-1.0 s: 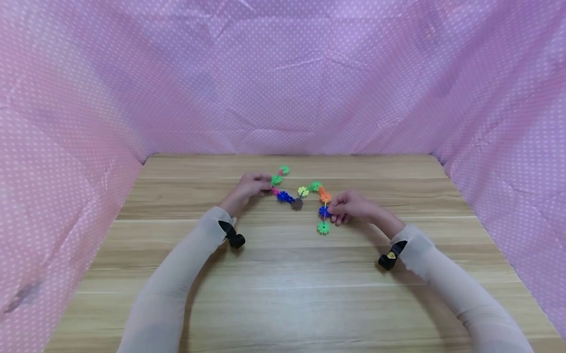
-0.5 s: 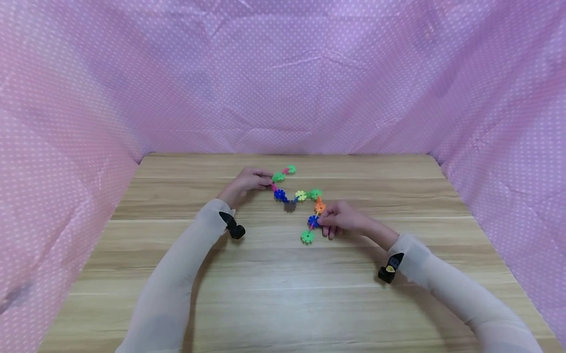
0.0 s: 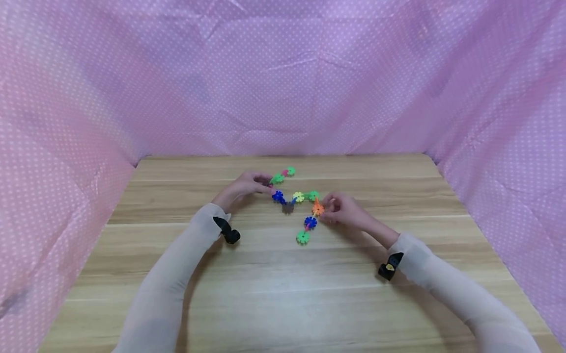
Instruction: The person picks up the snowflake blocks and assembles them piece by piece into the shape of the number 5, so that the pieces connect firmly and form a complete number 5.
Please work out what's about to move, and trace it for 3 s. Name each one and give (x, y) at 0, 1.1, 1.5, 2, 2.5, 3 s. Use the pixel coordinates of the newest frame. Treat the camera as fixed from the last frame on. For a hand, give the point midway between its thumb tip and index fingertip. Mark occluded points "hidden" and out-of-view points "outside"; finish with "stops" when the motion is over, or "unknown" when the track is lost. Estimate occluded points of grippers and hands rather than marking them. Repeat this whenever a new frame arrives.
left hand: (271, 185) (269, 177) (268, 175) stops
right hand: (321, 214) (316, 218) (313, 220) (308, 220) (305, 221) (303, 222)

